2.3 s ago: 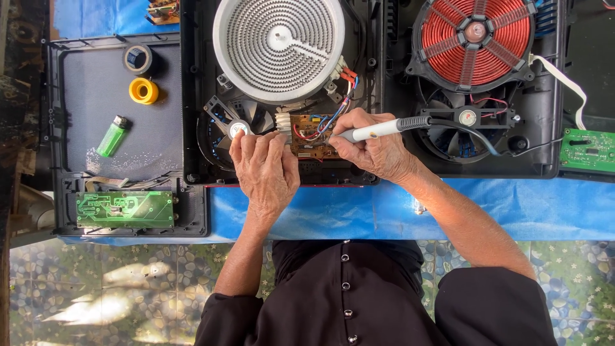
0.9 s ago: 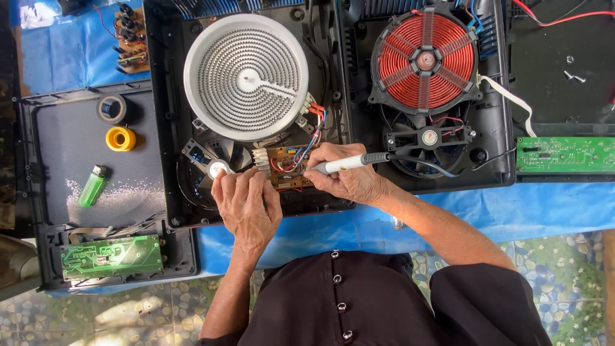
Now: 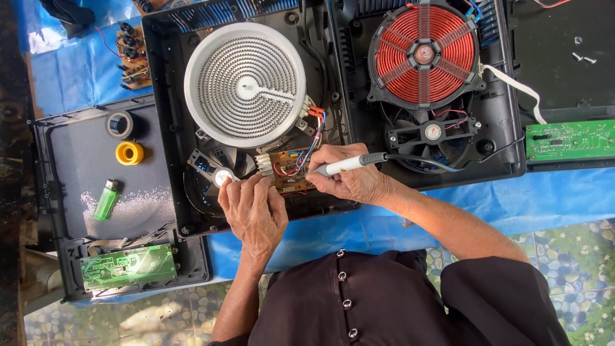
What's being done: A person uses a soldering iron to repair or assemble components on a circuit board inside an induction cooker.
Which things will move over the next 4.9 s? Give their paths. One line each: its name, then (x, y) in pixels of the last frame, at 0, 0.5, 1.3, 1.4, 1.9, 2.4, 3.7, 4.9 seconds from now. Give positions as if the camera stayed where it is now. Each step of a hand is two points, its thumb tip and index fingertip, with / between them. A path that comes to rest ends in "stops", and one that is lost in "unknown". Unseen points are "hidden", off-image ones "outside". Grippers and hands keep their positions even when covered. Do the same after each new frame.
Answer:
white and gray soldering iron: (344, 165) (343, 170) (342, 180) (343, 180) (386, 173) (421, 173) (426, 162) (436, 174)
left hand: (270, 187)/(270, 182) (271, 187)/(270, 182) (342, 183)/(339, 167) (344, 183)/(341, 166) (376, 175)/(381, 159) (403, 169)/(407, 154) (401, 169)/(411, 142) (409, 173)/(418, 155)
right hand: (306, 174)/(309, 169) (307, 177)/(311, 172) (320, 186)/(320, 178) (330, 187)/(328, 176) (366, 200)/(357, 143) (418, 195)/(377, 138) (406, 131)/(408, 142) (384, 167)/(385, 161)

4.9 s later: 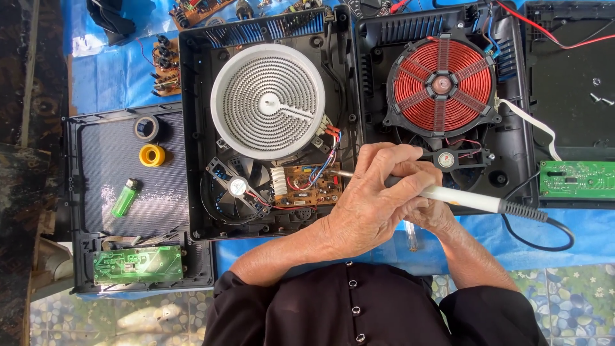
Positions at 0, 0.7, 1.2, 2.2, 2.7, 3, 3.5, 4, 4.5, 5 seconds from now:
white and gray soldering iron: (449, 195) (490, 150) (514, 140) (457, 114) (440, 82) (440, 75) (449, 101) (433, 117) (435, 118) (443, 107)
left hand: (423, 192)/(433, 175) (328, 225)/(329, 197) (319, 244)/(328, 219) (333, 244)/(338, 219) (346, 235)/(348, 211) (368, 176)/(375, 173) (376, 123)/(374, 121) (382, 124)/(374, 121) (382, 124)/(376, 124) (374, 115)/(375, 124)
right hand: (396, 185)/(398, 178) (435, 126)/(440, 117) (459, 130)/(441, 132) (413, 118)/(417, 109) (402, 99)/(411, 95) (398, 100)/(410, 95) (406, 107)/(417, 106) (397, 112)/(408, 110) (398, 113)/(407, 111) (402, 106)/(412, 107)

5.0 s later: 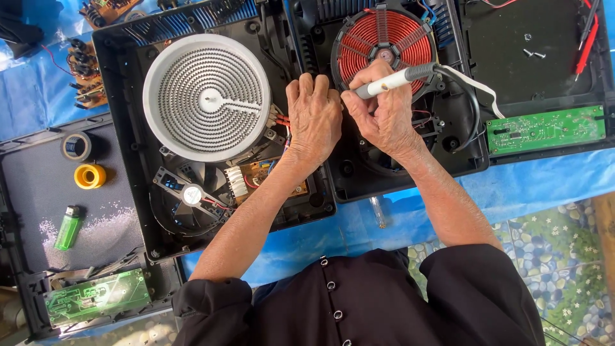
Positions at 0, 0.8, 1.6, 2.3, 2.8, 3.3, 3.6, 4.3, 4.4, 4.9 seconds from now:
white and gray soldering iron: (385, 84) (377, 70) (403, 73) (382, 79) (387, 77) (395, 71) (393, 66) (383, 65) (380, 63) (380, 42)
left hand: (323, 101)/(326, 110) (328, 98)/(324, 110) (332, 107)/(325, 110) (335, 96)/(325, 108) (334, 102)/(327, 108) (343, 106)/(331, 109) stops
right hand: (346, 88)/(355, 88) (343, 83)/(352, 82) (362, 78)/(369, 81) (348, 84)/(357, 84) (349, 82)/(358, 84) (369, 80)/(376, 53) (360, 75)/(392, 43) (349, 78)/(384, 45) (351, 77)/(382, 41) (342, 73)/(360, 49)

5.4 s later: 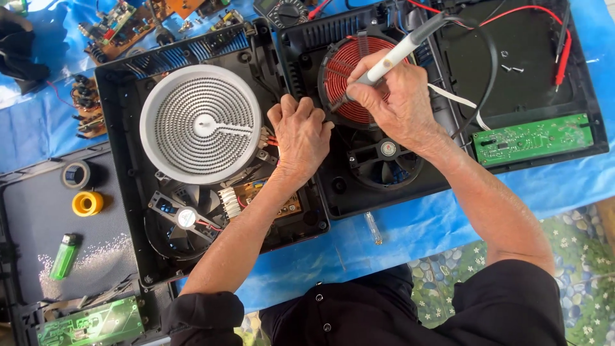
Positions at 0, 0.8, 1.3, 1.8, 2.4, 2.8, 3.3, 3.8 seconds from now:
white and gray soldering iron: (389, 61) (378, 92) (464, 54) outside (580, 120) (553, 143) (529, 125) (529, 125)
left hand: (320, 118)/(313, 129) (327, 121)/(314, 131) (312, 122)/(311, 135) (320, 124)/(313, 129) (323, 124)/(318, 125) (321, 122)/(319, 123) (332, 122)/(314, 120) (323, 123)/(318, 126)
right hand: (348, 82)/(354, 79) (341, 103)/(344, 96) (413, 65)/(418, 58) outside/(602, 74) (575, 117)/(573, 108) (598, 175)/(575, 156) (520, 163)/(504, 161) (525, 76)/(532, 66)

